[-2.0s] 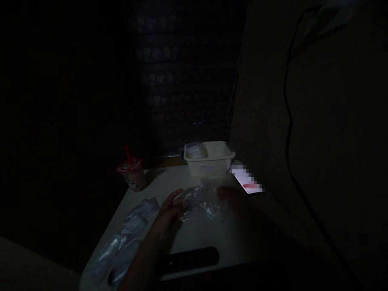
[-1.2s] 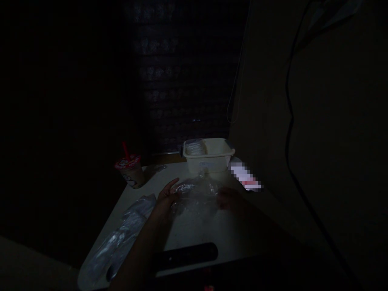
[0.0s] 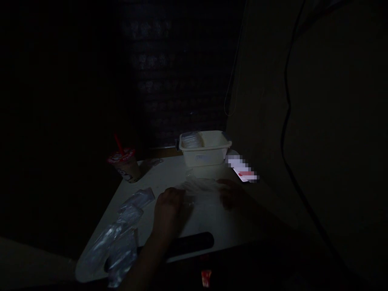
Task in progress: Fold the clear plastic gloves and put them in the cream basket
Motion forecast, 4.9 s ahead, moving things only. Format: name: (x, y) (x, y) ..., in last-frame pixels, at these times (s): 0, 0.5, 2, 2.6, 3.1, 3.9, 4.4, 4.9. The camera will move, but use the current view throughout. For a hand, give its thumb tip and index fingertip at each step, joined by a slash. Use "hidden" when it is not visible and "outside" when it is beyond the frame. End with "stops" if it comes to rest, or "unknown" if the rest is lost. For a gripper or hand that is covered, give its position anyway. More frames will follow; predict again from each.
clear plastic glove: (202, 191) (191, 188) (202, 176) (201, 176) (200, 191) (197, 194) stops
left hand: (182, 203)/(188, 193) (172, 175)/(174, 174) (192, 183)/(183, 166) (186, 173)/(187, 172) (195, 202)/(199, 190) (213, 247)/(215, 221) unknown
right hand: (219, 190)/(215, 182) (212, 171)/(212, 176) (211, 160)/(211, 165) (220, 171)/(216, 172) (218, 217)/(214, 212) (220, 193)/(214, 184) (218, 182)/(214, 178) (218, 173)/(218, 171)

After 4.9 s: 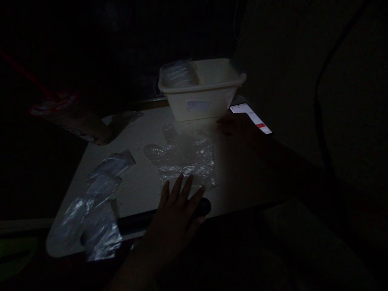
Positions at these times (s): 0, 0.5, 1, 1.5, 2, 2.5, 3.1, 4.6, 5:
clear plastic glove: (186, 155) (188, 156) (186, 156) (186, 156) (186, 156) (184, 157) (183, 165) stops
right hand: (218, 127)/(218, 125) (215, 128)/(218, 129) (225, 120)/(223, 112) (216, 152)/(210, 137) (208, 158)/(201, 143) (207, 160)/(198, 143) (203, 140)/(197, 130) (176, 172)/(165, 159) (163, 143)/(158, 132)

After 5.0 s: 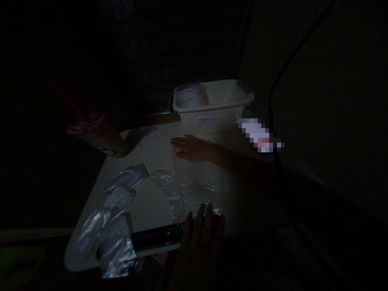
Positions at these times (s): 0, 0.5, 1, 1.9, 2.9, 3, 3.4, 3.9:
clear plastic glove: (195, 181) (195, 183) (195, 184) (200, 182) stops
left hand: (220, 249)/(225, 219) (225, 250)/(225, 216) (224, 246)/(226, 215) (176, 208)/(176, 200) (174, 212)/(174, 198) (174, 215)/(176, 198) (173, 218)/(183, 200) (169, 225)/(172, 203)
right hand: (176, 157)/(171, 146) (171, 179)/(164, 157) (156, 160)/(153, 153) (177, 157)/(172, 154) (180, 164)/(177, 163) (182, 164)/(181, 163) (192, 148)/(191, 150) (196, 160)/(190, 152)

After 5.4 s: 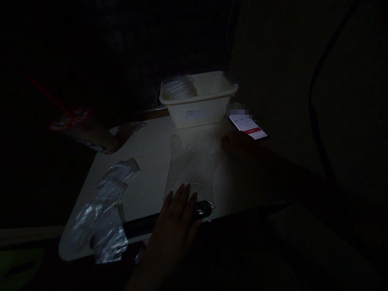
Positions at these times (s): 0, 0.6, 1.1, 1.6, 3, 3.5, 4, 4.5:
clear plastic glove: (193, 170) (194, 161) (198, 172) (199, 170) (198, 166) stops
left hand: (196, 218)/(197, 195) (202, 199)/(210, 178) (206, 147)/(212, 145) unknown
right hand: (222, 146)/(222, 145) (213, 138)/(211, 132) (211, 154)/(207, 138) (214, 157)/(209, 154) (211, 172)/(205, 156) stops

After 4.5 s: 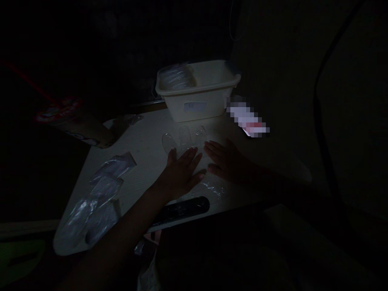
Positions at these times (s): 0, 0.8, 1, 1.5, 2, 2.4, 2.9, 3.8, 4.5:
clear plastic glove: (195, 162) (194, 163) (195, 168) (198, 181) (198, 181) (197, 188) (196, 173) (197, 164) (193, 166)
right hand: (209, 168)/(204, 151) (219, 209)/(209, 188) (220, 211)/(214, 200) (227, 205)/(216, 200) (226, 182)/(220, 183) (226, 189)/(218, 190) (218, 170)/(215, 170) (216, 155)/(212, 148) (199, 167)/(200, 148)

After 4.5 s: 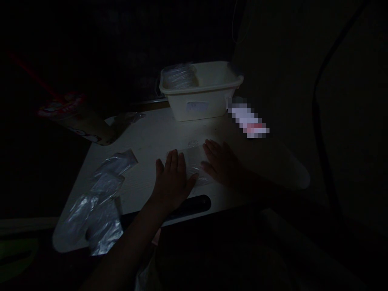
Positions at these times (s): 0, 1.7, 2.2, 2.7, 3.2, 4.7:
clear plastic glove: (195, 164) (194, 168) (190, 178) (186, 164) (192, 173) (191, 169)
left hand: (196, 176)/(184, 156) (169, 163)/(172, 162) (178, 173)/(180, 174) (172, 165)/(170, 167) (163, 163)/(167, 162) (186, 180)/(186, 162)

